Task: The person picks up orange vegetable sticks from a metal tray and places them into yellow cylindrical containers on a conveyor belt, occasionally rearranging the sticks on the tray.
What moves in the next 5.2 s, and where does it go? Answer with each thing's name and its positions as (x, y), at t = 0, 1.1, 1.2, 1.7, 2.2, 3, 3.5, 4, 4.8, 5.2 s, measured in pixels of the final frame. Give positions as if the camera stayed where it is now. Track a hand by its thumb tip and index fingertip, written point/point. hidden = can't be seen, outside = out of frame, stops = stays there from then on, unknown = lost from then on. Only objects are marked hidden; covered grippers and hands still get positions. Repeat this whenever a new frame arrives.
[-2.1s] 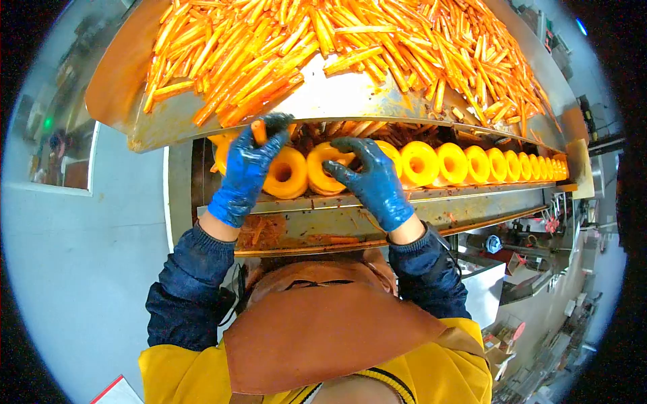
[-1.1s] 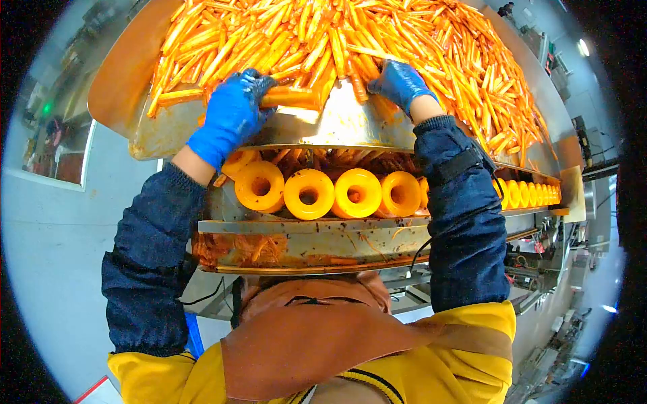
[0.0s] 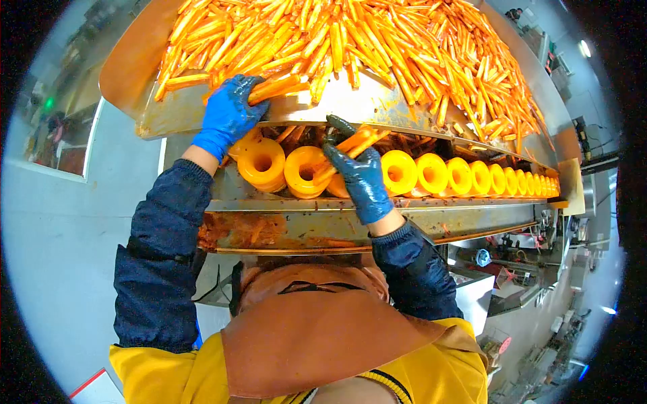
bunch of orange sticks: (273, 88) (251, 139) (262, 142) (225, 145) (208, 139) (197, 139) (214, 135) hidden hidden hidden
bunch of orange sticks: hidden (255, 91) (255, 91) (255, 91) (255, 91) (255, 91) (255, 91) (268, 87) (227, 133) (222, 141)
left hand: (265, 101)/(260, 79) (276, 153)/(274, 129) (286, 157)/(283, 134) (242, 147)/(245, 130) (231, 140)/(232, 120) (218, 137)/(217, 136) (237, 136)/(234, 126) (268, 96)/(261, 70) (232, 122)/(231, 110) (237, 138)/(233, 117)
right hand: (332, 148)/(335, 126) (401, 96)/(402, 93) (400, 95)/(404, 93) (402, 94)/(406, 93) stops

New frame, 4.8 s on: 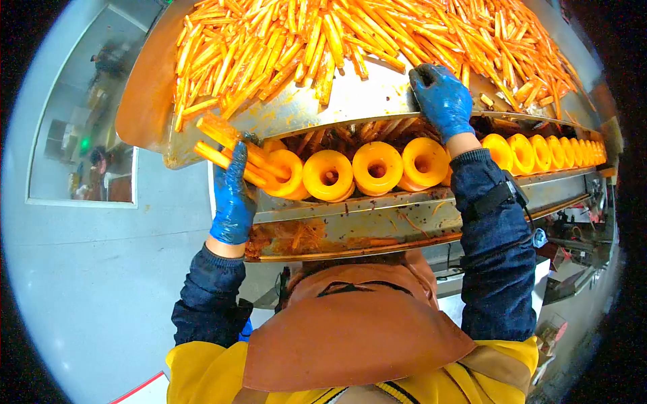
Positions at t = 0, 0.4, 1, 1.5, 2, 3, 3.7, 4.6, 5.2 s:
bunch of orange sticks: (241, 154) (238, 162) (252, 168) (224, 171) (275, 171) hidden hidden hidden hidden
bunch of orange sticks: hidden hidden hidden (261, 91) (261, 91) (238, 149) hidden hidden hidden
bunch of orange sticks: hidden hidden hidden hidden hidden hidden hidden (304, 81) (231, 77)
left hand: (235, 146)/(235, 133) (245, 160)/(239, 139) (250, 166)/(252, 145) (234, 157)/(242, 142) (259, 154)/(258, 148) (261, 155)/(262, 141) (268, 145)/(267, 137) (283, 98)/(295, 68) (251, 80)/(256, 66)

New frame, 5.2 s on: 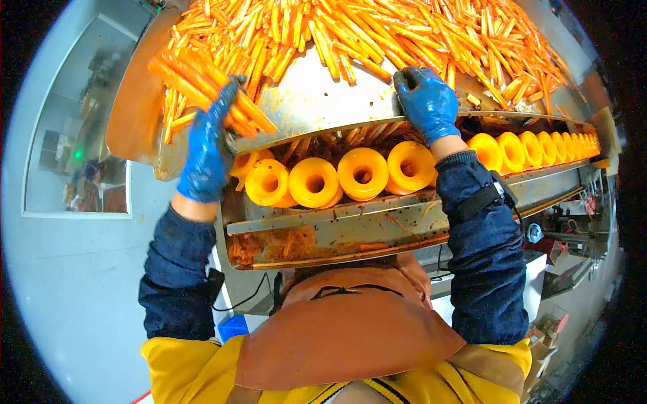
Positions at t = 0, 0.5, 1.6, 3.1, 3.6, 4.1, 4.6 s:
bunch of orange sticks: (212, 91) (280, 147) (380, 159) (430, 157) (383, 156) (316, 178) hidden
orange vegetable stick: hidden (231, 131) (231, 131) (256, 119) hidden hidden hidden
left hand: (231, 94)/(237, 78) (299, 172)/(296, 157) (233, 147)/(238, 131) (243, 140)/(243, 122) (292, 159)/(288, 135) (225, 131)/(221, 115) (265, 70)/(234, 51)
right hand: (398, 75)/(405, 76) (302, 167)/(303, 145) (363, 157)/(367, 151) (424, 135)/(430, 120) (373, 140)/(372, 122) (308, 173)/(314, 159) (403, 37)/(426, 23)

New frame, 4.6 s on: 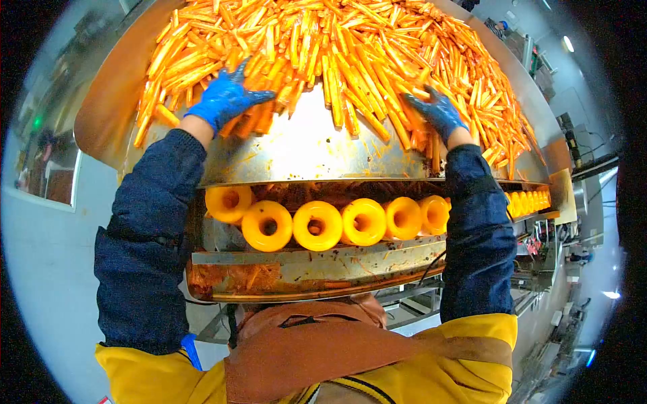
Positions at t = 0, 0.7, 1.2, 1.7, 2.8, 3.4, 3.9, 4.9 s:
bunch of orange sticks: hidden hidden (394, 124) (439, 137) hidden hidden hidden hidden
bunch of orange sticks: hidden hidden hidden hidden hidden (409, 186) (395, 197) hidden
left hand: (270, 95)/(240, 62) (219, 157)/(219, 147) (224, 152)/(220, 145) stops
right hand: (408, 98)/(428, 87) (416, 160)/(418, 150) (383, 120)/(396, 119) (438, 139)/(436, 134) (371, 202)/(375, 195) (402, 177)/(397, 166) (376, 199)/(378, 198) (400, 127)/(401, 130)

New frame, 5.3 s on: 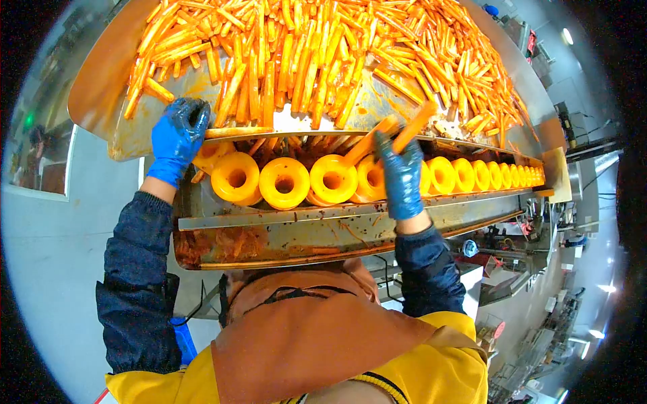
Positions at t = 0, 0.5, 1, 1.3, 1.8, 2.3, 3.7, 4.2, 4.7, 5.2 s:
bunch of orange sticks: (396, 131) (338, 181) hidden hidden hidden hidden hidden hidden hidden hidden
bunch of orange sticks: (398, 86) (398, 86) (387, 79) (383, 58) (436, 79) (423, 167) (401, 171) hidden hidden hidden
bunch of orange sticks: hidden hidden hidden hidden hidden (441, 122) (441, 122) (431, 118) (369, 65) (397, 148)
right hand: (378, 135)/(381, 133) (358, 196)/(351, 179) (406, 91)/(405, 88) (393, 58)/(394, 48) (427, 70)/(426, 65) (404, 159)/(407, 152) (405, 151)/(405, 139) (437, 128)/(441, 116) (358, 61)/(369, 60) (383, 158)/(389, 148)

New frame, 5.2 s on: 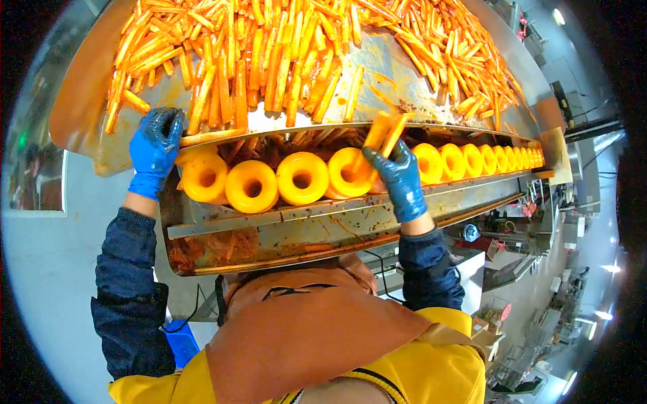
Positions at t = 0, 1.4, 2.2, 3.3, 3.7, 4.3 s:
bunch of orange sticks: hidden hidden hidden (381, 82) (363, 151) (311, 161)
right hand: (366, 150)/(373, 139) (352, 146)/(353, 132) (350, 137)/(341, 123) (380, 64)/(375, 61) (350, 163)/(356, 153) (332, 182)/(334, 156)

